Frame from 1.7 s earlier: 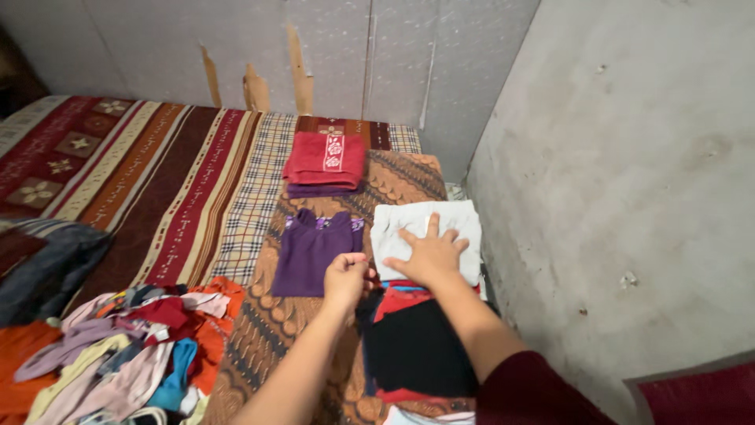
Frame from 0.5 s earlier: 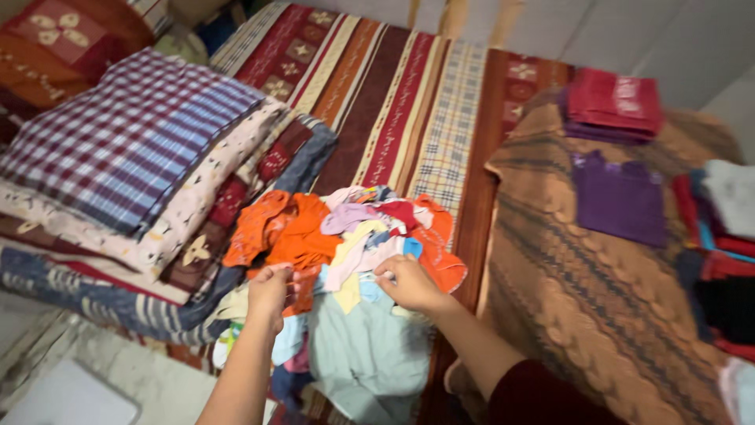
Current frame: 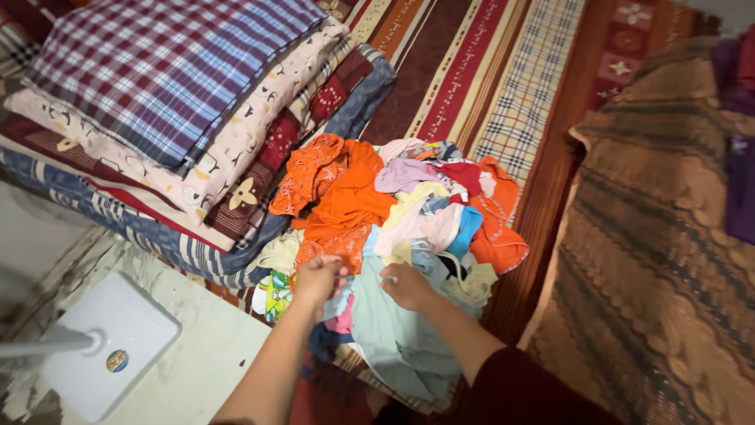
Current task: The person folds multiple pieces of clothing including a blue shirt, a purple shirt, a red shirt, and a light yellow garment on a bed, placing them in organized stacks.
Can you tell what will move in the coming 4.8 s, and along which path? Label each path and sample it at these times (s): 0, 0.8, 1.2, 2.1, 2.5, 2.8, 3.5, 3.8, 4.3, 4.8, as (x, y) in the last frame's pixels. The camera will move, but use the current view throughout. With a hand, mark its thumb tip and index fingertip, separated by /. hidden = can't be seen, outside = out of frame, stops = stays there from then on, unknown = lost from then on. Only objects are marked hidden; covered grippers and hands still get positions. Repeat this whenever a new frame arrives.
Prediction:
light blue shorts with white trim: (373, 242) (373, 242) (373, 242) (435, 236) (495, 257) (620, 306) outside outside outside outside
light yellow garment: (407, 213) (407, 213) (429, 193) hidden hidden hidden hidden hidden hidden hidden
left hand: (338, 262)/(340, 259) (348, 262)/(351, 259) (348, 263)/(346, 258) (453, 154)/(470, 135) (536, 197)/(524, 172) (701, 211)/(701, 181) outside outside outside outside
right hand: (383, 284)/(384, 279) (371, 253)/(368, 248) (382, 226)/(379, 213) (479, 159)/(481, 138) (561, 175)/(571, 166) outside outside outside outside outside

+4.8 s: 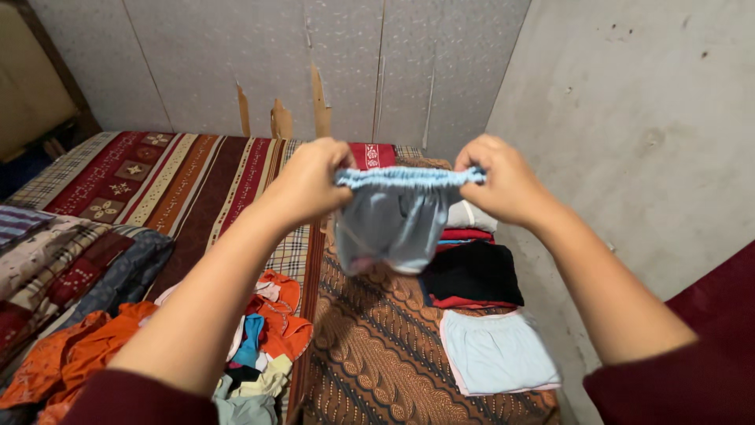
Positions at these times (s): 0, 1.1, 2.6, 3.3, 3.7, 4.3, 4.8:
light blue shorts with white trim: (395, 221) (373, 305) (427, 236) (462, 202) (460, 193) (452, 204) (452, 204)
left hand: (342, 187)/(343, 168) (335, 304)/(330, 306) (384, 240)/(395, 215) (425, 214)/(413, 184) (420, 220)/(412, 202) (233, 313)/(232, 299) (62, 400)/(76, 378)
right hand: (464, 186)/(461, 175) (425, 300)/(427, 265) (460, 242)/(455, 218) (500, 219)/(494, 204) (437, 219)/(441, 198) (252, 300)/(256, 294) (169, 369)/(172, 363)

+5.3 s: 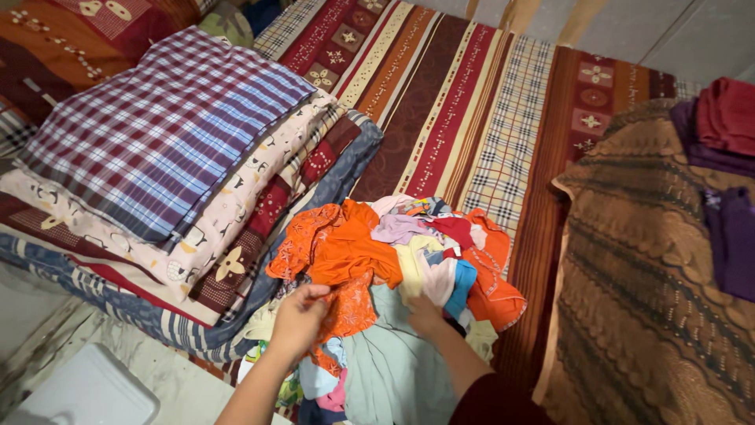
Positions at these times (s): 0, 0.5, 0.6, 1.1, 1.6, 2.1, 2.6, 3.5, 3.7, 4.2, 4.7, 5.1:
light yellow garment: (413, 262) (406, 270) (407, 275) (468, 327) (562, 313) outside outside outside outside outside outside outside
left hand: (324, 302)/(328, 293) (365, 292)/(368, 283) (390, 294)/(385, 277) (472, 262)/(477, 255) (521, 253)/(514, 224) (628, 161)/(624, 184) outside outside outside (687, 370)/(676, 360) (675, 375)/(680, 352) (706, 355)/(708, 328)
right hand: (405, 317)/(404, 297) (422, 267)/(429, 260) (424, 257)/(433, 251) (520, 290)/(520, 228) (659, 292)/(638, 283) outside outside outside outside outside outside outside

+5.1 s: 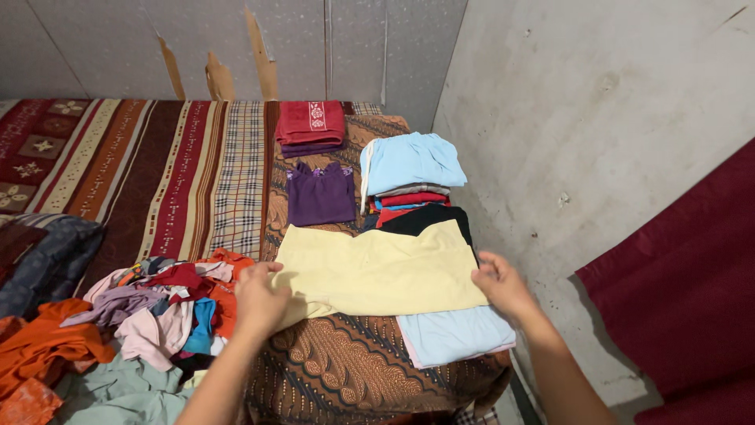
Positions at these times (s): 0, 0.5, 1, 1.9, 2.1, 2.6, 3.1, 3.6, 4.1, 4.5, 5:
light yellow garment: (377, 274) (369, 275) (369, 275) (369, 275) (369, 275) (362, 282) (350, 314) (332, 332) (355, 348) (385, 352) (416, 380)
folded pale blue and pink shorts bundle: (455, 334) (454, 336) (496, 323) (418, 225) stops
left hand: (282, 285)/(277, 267) (417, 324)/(397, 304) (446, 312)/(417, 289) (387, 246)/(374, 216) (356, 260)/(352, 250) (302, 332)/(305, 323) (285, 376)/(297, 361) (233, 386)/(240, 377) (207, 378)/(211, 371) (221, 344)/(213, 337) (238, 397)/(223, 402)
right hand: (476, 273)/(480, 254) (475, 311)/(483, 312) (526, 304)/(534, 277) (452, 232)/(461, 207) (457, 246)/(469, 243) (420, 320)/(417, 307) (430, 340)/(420, 326) (443, 326)/(440, 317) (515, 279)/(513, 278) (514, 263)/(515, 264) (514, 248)/(514, 247)

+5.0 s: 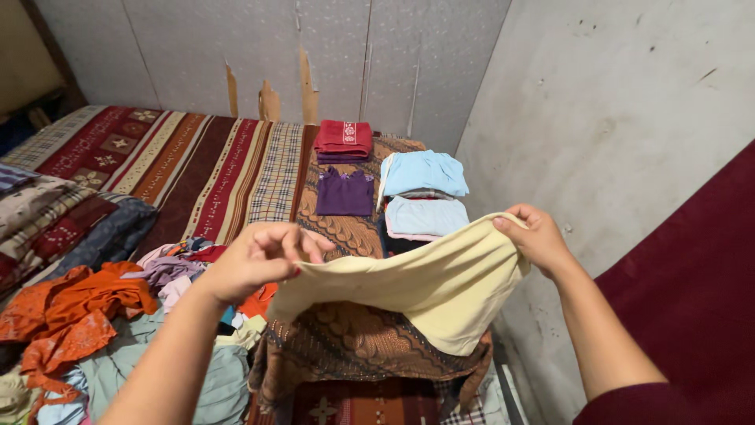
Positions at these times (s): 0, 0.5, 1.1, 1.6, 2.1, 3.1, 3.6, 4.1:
light yellow garment: (413, 283) (419, 301) (416, 300) (417, 302) (405, 277) (388, 257) (387, 241) (381, 296)
left hand: (294, 267)/(285, 267) (280, 255)/(290, 238) (341, 306)/(334, 303) (332, 295)/(331, 291) (331, 275)/(329, 256) (275, 220)/(285, 204) (273, 254)/(278, 241) (276, 340)/(274, 328)
right hand: (498, 220)/(499, 222) (495, 230)/(495, 230) (485, 236)/(484, 240) (487, 244)/(485, 247) (486, 256)/(488, 236) (503, 225)/(497, 208) (498, 258)/(496, 249) (496, 335)/(488, 323)

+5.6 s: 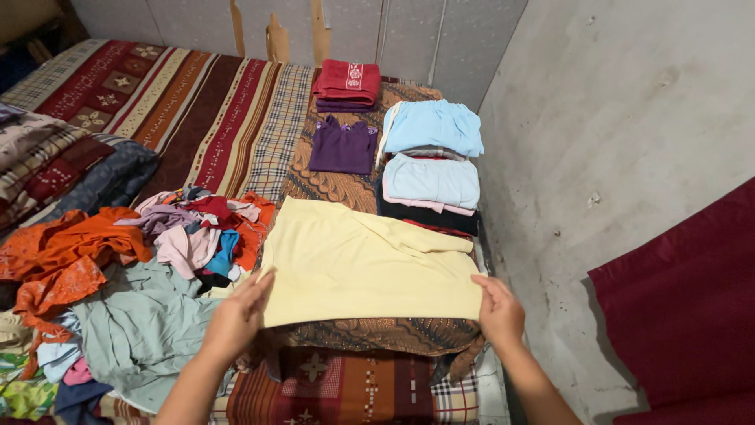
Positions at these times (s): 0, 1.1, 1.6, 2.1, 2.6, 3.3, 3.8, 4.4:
light yellow garment: (368, 269) (377, 270) (382, 277) (379, 282) (374, 286) (376, 284) (376, 286) (367, 284)
left hand: (258, 303)/(270, 275) (367, 227)/(361, 204) (309, 226)/(314, 223) (277, 275)/(277, 267) (279, 254)/(256, 266) (266, 238)/(269, 246) (281, 254)/(271, 250) (257, 247)/(250, 256)
right hand: (486, 288)/(478, 277) (471, 222)/(476, 216) (484, 215)/(485, 212) (486, 256)/(480, 250) (492, 252)/(484, 257) (479, 247)/(474, 238) (473, 256)/(474, 237) (444, 266)/(457, 239)

